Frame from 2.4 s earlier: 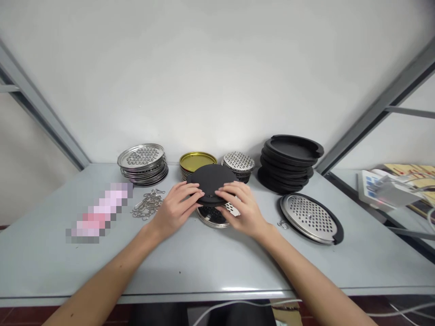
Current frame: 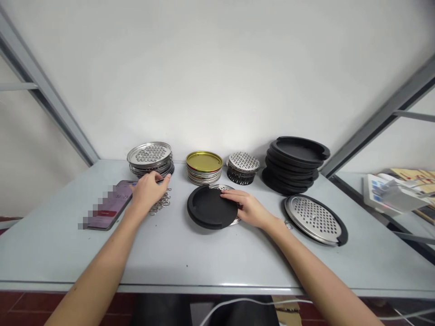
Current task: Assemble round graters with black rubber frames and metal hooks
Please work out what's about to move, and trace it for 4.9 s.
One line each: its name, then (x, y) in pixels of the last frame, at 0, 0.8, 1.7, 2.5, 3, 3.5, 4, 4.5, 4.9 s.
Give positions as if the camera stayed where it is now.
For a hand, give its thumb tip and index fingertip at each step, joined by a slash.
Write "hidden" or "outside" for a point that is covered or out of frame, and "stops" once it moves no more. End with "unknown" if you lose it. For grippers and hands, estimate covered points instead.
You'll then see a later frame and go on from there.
black round rubber frame: (212, 206) (213, 204) (199, 188) (204, 202) (207, 209) (204, 210) (205, 212) (211, 214) (212, 210)
perforated metal grater disc: (223, 201) (223, 201) (223, 203) (241, 184) (225, 198) (222, 201) (226, 206) (226, 214) (223, 209)
left hand: (170, 176)/(162, 181) (205, 208)/(207, 197) (192, 187)/(193, 188) (205, 215)/(200, 213) (206, 206)/(203, 208) (206, 213)/(210, 194) (207, 234)/(213, 199) (211, 241)/(219, 205) (209, 233)/(214, 196)
right hand: (237, 206)/(219, 196) (236, 205)/(220, 193) (226, 230)/(219, 194) (252, 183)/(247, 184) (225, 219)/(224, 200) (223, 226)/(219, 206) (231, 197)/(230, 192) (228, 200)/(224, 195) (234, 221)/(229, 190)

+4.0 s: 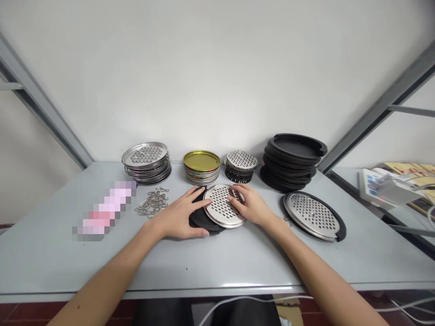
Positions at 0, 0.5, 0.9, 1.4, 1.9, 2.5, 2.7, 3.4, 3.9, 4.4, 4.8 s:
black round rubber frame: (204, 213) (210, 215) (210, 210) (215, 209) stops
left hand: (206, 235)/(212, 199) (210, 242)/(218, 205) (208, 234)/(212, 196) (206, 231)/(205, 186) (204, 231)/(203, 184) (202, 226)/(201, 188) (203, 227)/(203, 189) stops
right hand: (230, 196)/(228, 191) (226, 199)/(223, 195) (233, 221)/(227, 190) (234, 230)/(225, 188) stops

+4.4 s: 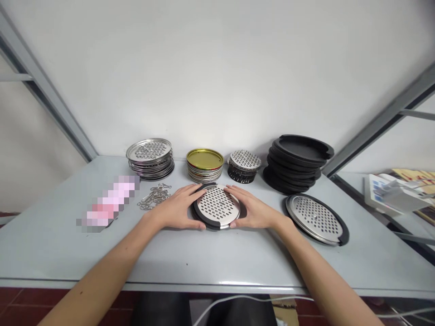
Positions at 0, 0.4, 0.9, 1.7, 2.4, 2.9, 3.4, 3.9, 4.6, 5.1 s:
black round rubber frame: (217, 206) (217, 206) (217, 206) (216, 206) (216, 203) (213, 198) stops
perforated metal grater disc: (219, 206) (219, 205) (219, 205) (218, 205) (218, 202) (216, 194) stops
right hand: (232, 229)/(225, 188) (231, 229)/(225, 188) (231, 229)/(225, 188) (230, 229)/(225, 188) (229, 223)/(224, 189) (232, 204)/(229, 183) (235, 198)/(229, 185) stops

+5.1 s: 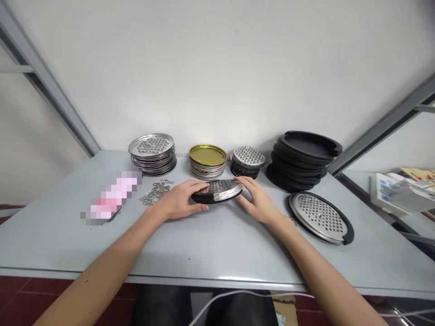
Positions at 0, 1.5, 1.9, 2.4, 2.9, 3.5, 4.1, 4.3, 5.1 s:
black round rubber frame: (215, 194) (224, 191) (223, 201) (219, 204) (218, 200) stops
small metal hook: hidden hidden hidden hidden hidden (182, 184) (189, 190) (190, 190) (221, 200)
left hand: (209, 208)/(210, 185) (208, 190)/(207, 174) (215, 216)/(216, 180) (213, 235)/(221, 197) (188, 179)/(187, 180) (180, 185)/(186, 181) (187, 189)/(189, 189) (187, 189)/(187, 191) (216, 200)/(217, 200)
right hand: (237, 195)/(233, 178) (241, 184)/(238, 186) (235, 189)/(231, 193) (231, 192)/(231, 191) (230, 199)/(228, 187) (230, 199)/(228, 187) (231, 199)/(228, 187) (231, 199)/(227, 188) (230, 204)/(222, 202)

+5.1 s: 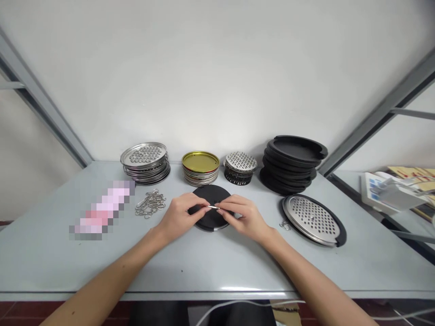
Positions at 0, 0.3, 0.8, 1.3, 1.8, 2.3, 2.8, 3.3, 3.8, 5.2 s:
black round rubber frame: (211, 207) (211, 207) (211, 207) (211, 207) (211, 206) (211, 212) (210, 220) (215, 226) stops
small metal hook: (213, 207) (215, 209) (216, 211) (219, 201) (230, 191) (221, 196) (218, 201) (216, 195) stops
left hand: (208, 208)/(209, 207) (209, 207)/(211, 205) (207, 206)/(213, 205) (206, 207)/(210, 195) (205, 231)/(205, 195) (207, 222)/(209, 209) (199, 248)/(205, 201) (206, 206)/(207, 201) (213, 195)/(217, 195) (217, 205)/(217, 197)
right hand: (222, 212)/(214, 209) (220, 210)/(215, 211) (222, 207)/(216, 197) (221, 204)/(214, 207) (231, 191)/(229, 197) (226, 198)/(221, 197) (222, 203)/(214, 203) (222, 196)/(215, 194) (220, 198)/(214, 194) (223, 200)/(214, 199)

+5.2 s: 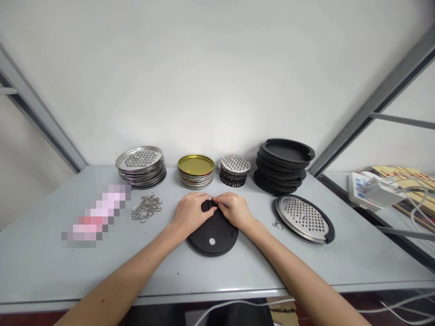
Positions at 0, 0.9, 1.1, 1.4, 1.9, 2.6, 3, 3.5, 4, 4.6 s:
right hand: (218, 202)/(210, 202) (218, 202)/(210, 202) (218, 202)/(210, 203) (218, 202)/(209, 203) (218, 203)/(209, 204) (221, 204)/(211, 205) (221, 203)/(212, 205) (222, 204)/(212, 205) (224, 204)/(216, 207) (223, 200)/(217, 196)

